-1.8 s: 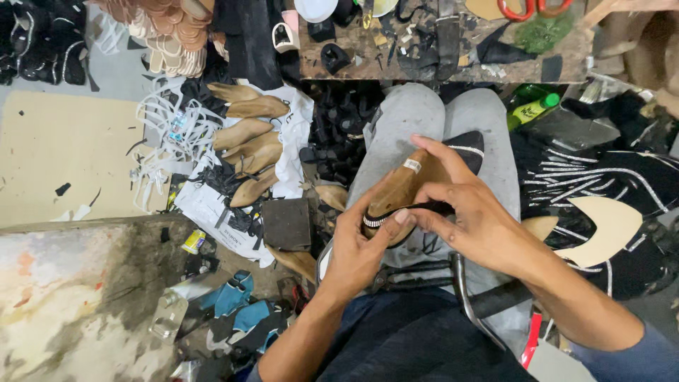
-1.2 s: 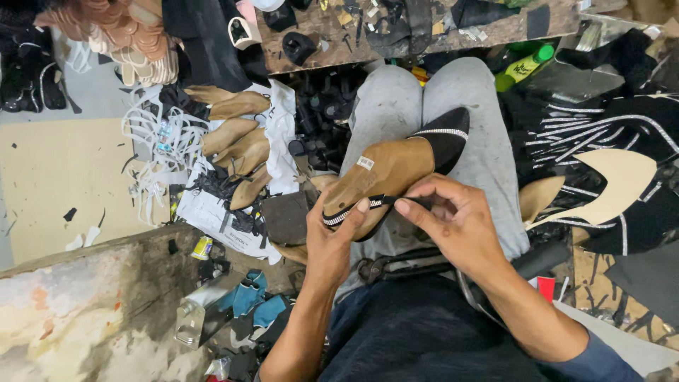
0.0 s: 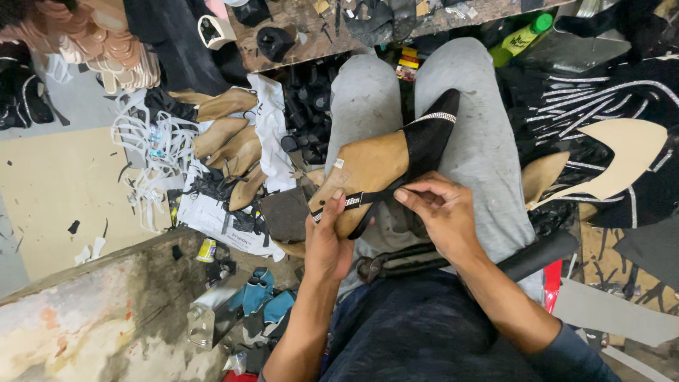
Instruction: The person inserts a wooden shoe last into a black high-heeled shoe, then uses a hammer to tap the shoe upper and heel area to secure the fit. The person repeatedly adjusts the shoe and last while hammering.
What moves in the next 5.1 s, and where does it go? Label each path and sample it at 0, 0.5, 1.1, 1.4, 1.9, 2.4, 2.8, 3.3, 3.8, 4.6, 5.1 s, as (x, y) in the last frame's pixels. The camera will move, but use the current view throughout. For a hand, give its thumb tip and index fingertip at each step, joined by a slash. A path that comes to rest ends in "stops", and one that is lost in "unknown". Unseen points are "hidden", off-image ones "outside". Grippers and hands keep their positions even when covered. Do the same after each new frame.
black pointed shoe with rhinestone strap: (408, 159) (405, 156) (431, 134) (413, 100) (424, 90) (415, 96) (426, 86) (418, 88) (424, 120) (293, 121) (290, 128)
wooden shoe last: (369, 173) (366, 169) (386, 139) (376, 100) (405, 70) (408, 71) (414, 65) (414, 67) (398, 105) (321, 97) (317, 100)
metal hammer with black handle: (520, 263) (520, 263) (520, 263) (520, 263) (529, 213) (556, 163) (478, 145) (468, 128) (487, 275) (528, 253) (528, 253)
dark metal pincers: (398, 262) (398, 262) (398, 262) (398, 262) (398, 262) (398, 262) (398, 262) (398, 262) (398, 262) (399, 213) (379, 191)
left hand: (336, 195)/(344, 184) (330, 198)/(347, 190) (325, 185)/(326, 150) (354, 112)/(342, 98) (358, 82)/(363, 80) (346, 81)/(359, 81) (349, 65)/(365, 75) (343, 71)/(363, 72) (369, 123)/(361, 109) (290, 116)/(251, 97) (280, 131)/(238, 119)
right hand: (397, 196)/(401, 192) (395, 188)/(413, 170) (423, 159)/(427, 135) (450, 205)/(450, 184) (508, 230)/(514, 195) (481, 162)/(496, 146) (460, 167)/(472, 161) (446, 144)/(456, 125) (500, 251)/(514, 234) (392, 216)/(389, 208) (379, 165)/(372, 175)

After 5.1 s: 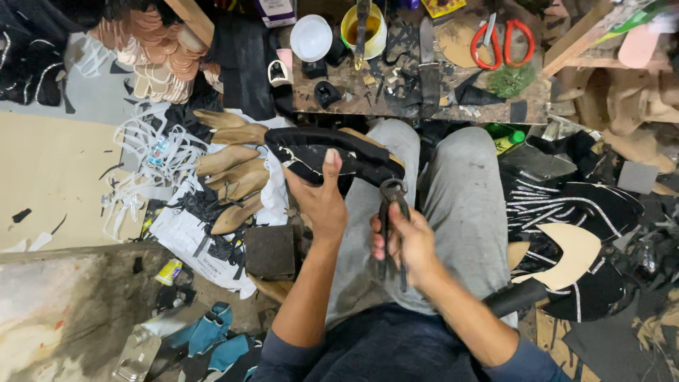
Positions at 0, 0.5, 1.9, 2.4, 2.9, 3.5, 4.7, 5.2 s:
black pointed shoe with rhinestone strap: (334, 155) (337, 141) (403, 167) (408, 157) (410, 172) (416, 165) (399, 151) (379, 147)
wooden shoe last: (363, 139) (386, 146) (435, 193) (440, 185) (426, 202) (419, 187) (427, 187) (416, 195)
dark metal pincers: (393, 225) (477, 63) (461, 75) stops
left hand: (328, 154)/(291, 138) (335, 139)/(311, 127) (350, 135)/(438, 124) (368, 145)/(399, 121) (362, 163)/(417, 147) (333, 154)/(392, 113) (328, 158)/(394, 121) (311, 144)/(382, 112)
right hand: (394, 205)/(385, 213) (466, 86)/(482, 60) (423, 259)/(459, 208) (466, 233)/(442, 229) (439, 254)/(433, 242) (452, 258)/(495, 231) (432, 235)/(469, 188) (409, 257)/(464, 174)

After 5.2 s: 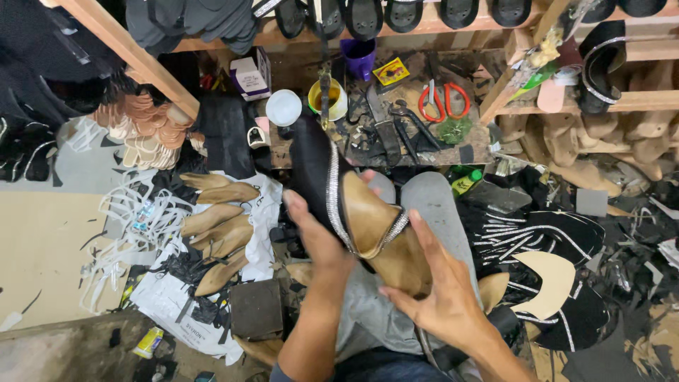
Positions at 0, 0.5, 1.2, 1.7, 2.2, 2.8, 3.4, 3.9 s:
black pointed shoe with rhinestone strap: (334, 191) (367, 161) (387, 164) (406, 168) (444, 163) (675, 72) (636, 64) (636, 64)
wooden shoe last: (384, 233) (407, 271) (383, 245) (383, 245) (383, 245) (397, 251) (387, 257) (397, 214)
left hand: (283, 194)/(343, 163) (316, 150)/(387, 133) (348, 162)/(413, 186) (361, 155)/(428, 171) (395, 160)/(458, 179) (350, 232)/(340, 209) (333, 227)/(331, 214) (343, 215)/(335, 198)
right hand: (382, 292)/(417, 209) (395, 254)/(390, 230) (405, 249)/(436, 210) (417, 234)/(414, 231) (440, 239)/(446, 224) (663, 101)/outside (465, 253)/(465, 219) (438, 234)/(429, 203)

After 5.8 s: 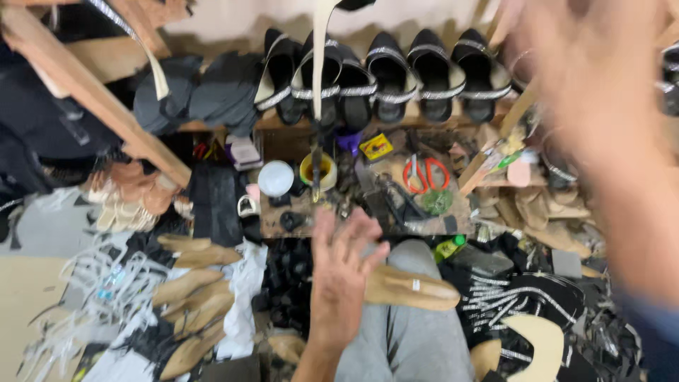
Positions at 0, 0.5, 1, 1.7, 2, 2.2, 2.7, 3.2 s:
wooden shoe last: (403, 289) (394, 286) (381, 313) (381, 314) (351, 262) (353, 263) (354, 262) (374, 269)
black pointed shoe sole: hidden (325, 303) (348, 302) (342, 295) (341, 287) (340, 282) (339, 271) (337, 260)
left hand: (339, 277)/(342, 224) (302, 287)/(328, 268) (357, 319)/(388, 268) (368, 312)/(385, 279) (320, 230)/(358, 222) (320, 231)/(355, 220) (322, 233)/(359, 222) (362, 252)/(384, 233)

